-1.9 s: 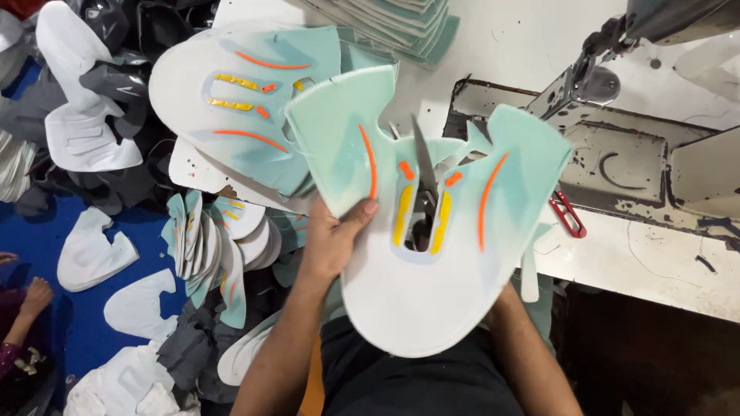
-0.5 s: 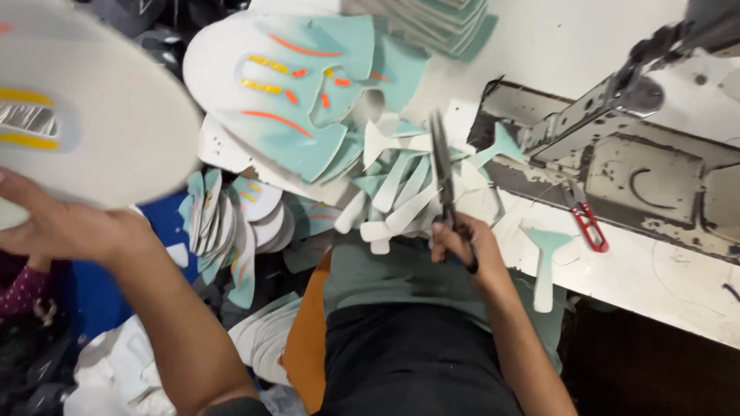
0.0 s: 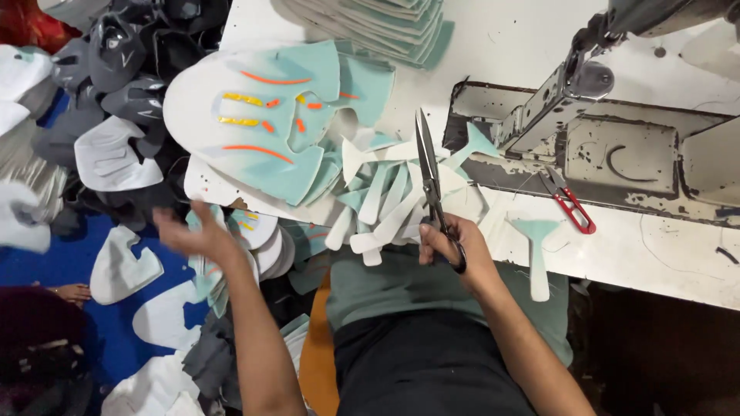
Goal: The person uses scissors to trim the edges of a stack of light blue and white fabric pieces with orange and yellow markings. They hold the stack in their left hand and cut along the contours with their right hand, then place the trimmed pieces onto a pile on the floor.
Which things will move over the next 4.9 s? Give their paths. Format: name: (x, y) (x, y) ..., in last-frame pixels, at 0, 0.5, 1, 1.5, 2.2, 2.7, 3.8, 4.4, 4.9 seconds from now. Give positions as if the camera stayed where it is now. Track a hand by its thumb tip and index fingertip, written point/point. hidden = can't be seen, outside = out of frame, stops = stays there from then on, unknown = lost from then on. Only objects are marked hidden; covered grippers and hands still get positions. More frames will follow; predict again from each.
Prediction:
black metal scissors: (434, 194) (440, 188) (442, 222) (431, 194) (439, 203) (447, 210) (438, 217) (421, 221) (423, 226)
mint and white shoe upper: (250, 113) (249, 78) (302, 90) (361, 119) (384, 137) (400, 143) (415, 155) (399, 162) (410, 175)
left hand: (198, 198)/(158, 211) (253, 124)/(173, 105) (319, 173)/(307, 144) (360, 189)/(357, 170) (377, 200)/(375, 180) (382, 200)/(385, 183) (368, 195)/(361, 162) (356, 164)/(331, 135) (366, 178)/(345, 142)
right hand: (422, 227)/(426, 241) (428, 223)/(430, 237) (434, 259)/(427, 259) (434, 271)/(425, 238) (431, 251)/(436, 251) (444, 251)/(445, 249) (445, 264)/(445, 263) (417, 265)/(413, 261) (416, 266)/(413, 259)

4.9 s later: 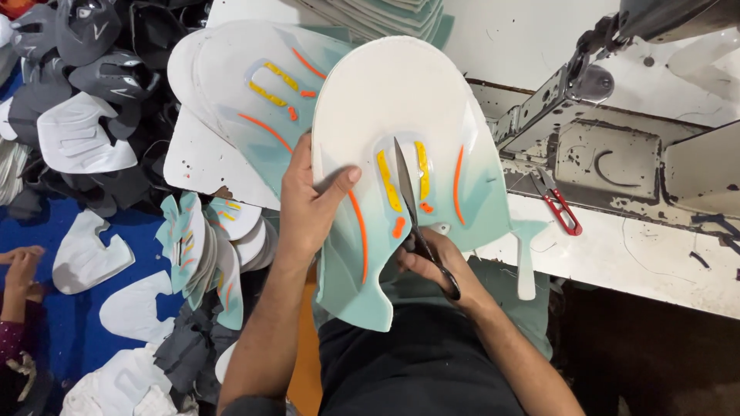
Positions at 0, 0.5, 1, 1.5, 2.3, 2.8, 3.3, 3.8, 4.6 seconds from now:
black metal scissors: (413, 220) (408, 218) (406, 197) (389, 173) (383, 169) (386, 177) (392, 182) (393, 173) (396, 170)
mint and white shoe upper: (402, 168) (393, 165) (402, 183) (399, 187) (392, 171) (400, 182) (400, 184) (396, 176) (392, 174)
left hand: (358, 168)/(337, 130) (352, 169)/(333, 144) (365, 195)/(352, 163) (348, 194)/(338, 169) (347, 218)/(340, 190) (340, 207)/(326, 186) (342, 211)/(330, 182) (359, 211)/(352, 187) (354, 196)/(354, 176)
right hand: (406, 259)/(401, 253) (404, 257)/(401, 260) (400, 254)/(396, 237) (395, 254)/(390, 221) (390, 261)/(385, 262) (399, 269)/(390, 273) (412, 256)/(412, 236) stops

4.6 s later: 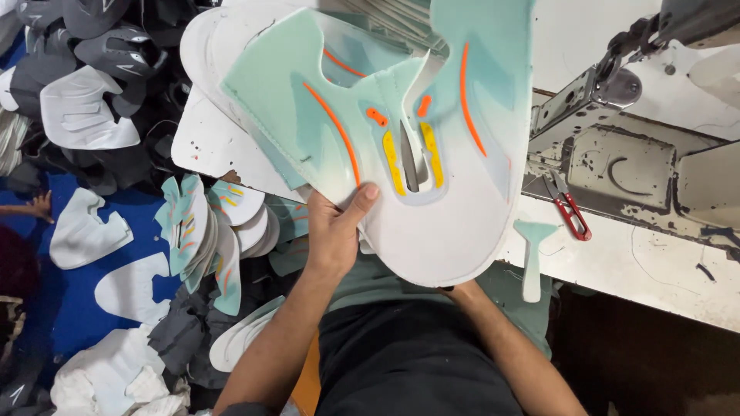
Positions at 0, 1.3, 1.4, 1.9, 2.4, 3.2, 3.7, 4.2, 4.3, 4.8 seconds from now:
black metal scissors: (409, 164) (428, 189) (427, 191) (426, 193) (433, 175) (446, 185) (449, 189) (426, 187) (425, 175) (430, 174)
mint and white shoe upper: (413, 168) (428, 223) (422, 229) (400, 240) (414, 226) hidden hidden hidden hidden hidden
mint and white shoe upper: (231, 75) (231, 75) (231, 75) (231, 75) (231, 75) (231, 75) (327, 51) (421, 70) (425, 73) (426, 88)
left hand: (373, 189)/(373, 168) (386, 205)/(384, 181) (383, 205)/(380, 184) (371, 210)/(374, 177) (377, 197)/(376, 170) (190, 198)/(151, 213) (295, 124)/(244, 102) (369, 178)/(353, 141) (375, 182)/(362, 148) (390, 188)/(382, 160)
right hand: (418, 257)/(421, 227) (457, 233)/(455, 216) (460, 232)/(457, 216) (456, 244)/(459, 223) (450, 225)/(456, 201) (432, 213)/(432, 231) (433, 216)/(437, 235) (419, 263)/(402, 241) (422, 262)/(406, 231) (421, 252)/(420, 227)

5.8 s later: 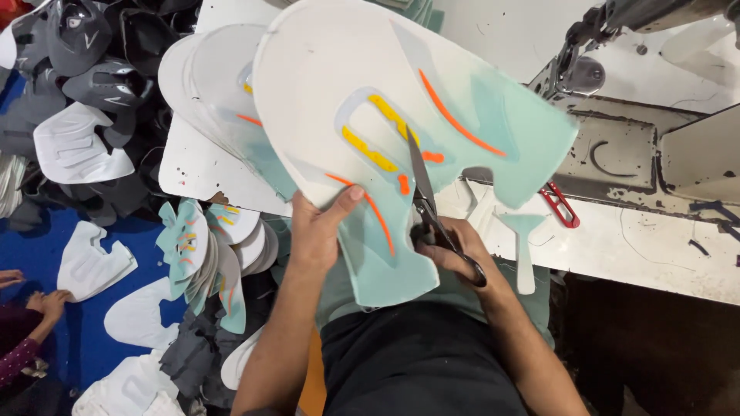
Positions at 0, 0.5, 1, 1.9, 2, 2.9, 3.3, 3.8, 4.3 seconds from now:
black metal scissors: (424, 205) (422, 212) (418, 205) (412, 213) (411, 209) (409, 165) (409, 164) (393, 170) (401, 163)
mint and white shoe upper: (382, 133) (384, 140) (385, 143) (392, 170) (392, 164) (397, 189) (401, 189) (391, 185) (400, 175)
left hand: (358, 189)/(354, 169) (346, 183)/(347, 164) (352, 185)/(350, 165) (344, 180)/(331, 159) (342, 178)/(329, 157) (364, 201)/(355, 169) (350, 196)/(339, 165) (331, 195)/(321, 160) (348, 201)/(332, 172)
right hand: (425, 249)/(425, 244) (431, 259)/(435, 259) (423, 251)/(428, 255) (401, 256)/(403, 256) (402, 253)/(409, 260) (399, 241)/(395, 222) (394, 243)/(392, 240) (398, 256)/(390, 253) (395, 251)/(393, 248)

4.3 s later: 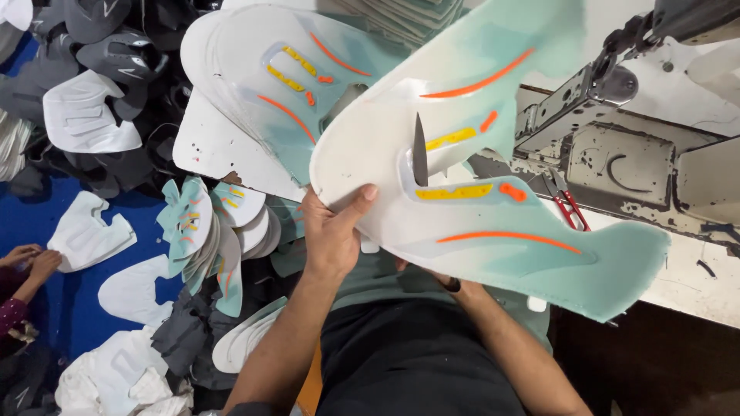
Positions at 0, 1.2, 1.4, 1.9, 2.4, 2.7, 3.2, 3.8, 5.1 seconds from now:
black metal scissors: (420, 159) (423, 163) (419, 155) (422, 167) (426, 173) (440, 182) (437, 180) (430, 184) (437, 191)
mint and white shoe upper: (437, 168) (433, 160) (423, 149) (432, 172) (436, 188) (445, 210) (429, 224) (411, 237) hidden
left hand: (374, 191)/(358, 160) (389, 195)/(378, 166) (387, 191)/(378, 162) (386, 184)/(383, 161) (394, 197)/(394, 175) (398, 197)/(396, 175) (386, 192)/(385, 171) (381, 199)/(380, 169) (301, 121)/(244, 112)
right hand: (406, 246)/(404, 243) (427, 244)/(429, 220) (443, 249)/(444, 228) (448, 245)/(448, 227) (455, 235)/(453, 220) (456, 222)/(452, 207) (473, 223)/(466, 212) (463, 239)/(454, 226) (427, 220)/(429, 234)

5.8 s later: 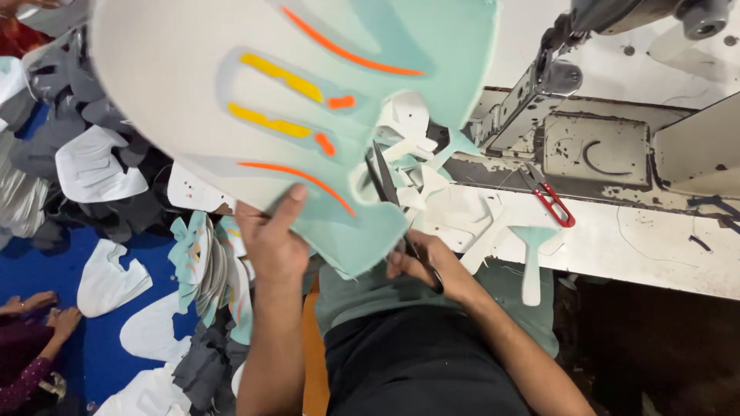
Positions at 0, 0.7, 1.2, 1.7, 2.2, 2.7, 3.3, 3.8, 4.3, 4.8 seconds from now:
black metal scissors: (393, 202) (401, 194) (415, 196) (422, 207) (411, 212) (406, 214) (409, 215) (397, 210) (403, 214) (405, 212)
mint and white shoe upper: (275, 98) (327, 125) (348, 141) (364, 148) (372, 142) (381, 154) (385, 160) (372, 143) (387, 171) (390, 180)
left hand: (299, 191)/(274, 162) (342, 205)/(331, 183) (362, 215)/(357, 194) (369, 219)/(366, 195) (338, 202)/(328, 169) (345, 211)/(343, 185) (347, 215)/(349, 192) (329, 158)/(306, 136) (345, 182)/(334, 158) (344, 186)/(338, 162)
right hand: (393, 254)/(396, 259) (401, 272)/(395, 242) (399, 254)/(394, 226) (406, 238)/(400, 231) (426, 263)/(424, 263) (412, 262)/(409, 254) (413, 258)/(415, 253) (400, 258)/(392, 263) (408, 265)/(403, 260) (408, 258)/(408, 258)

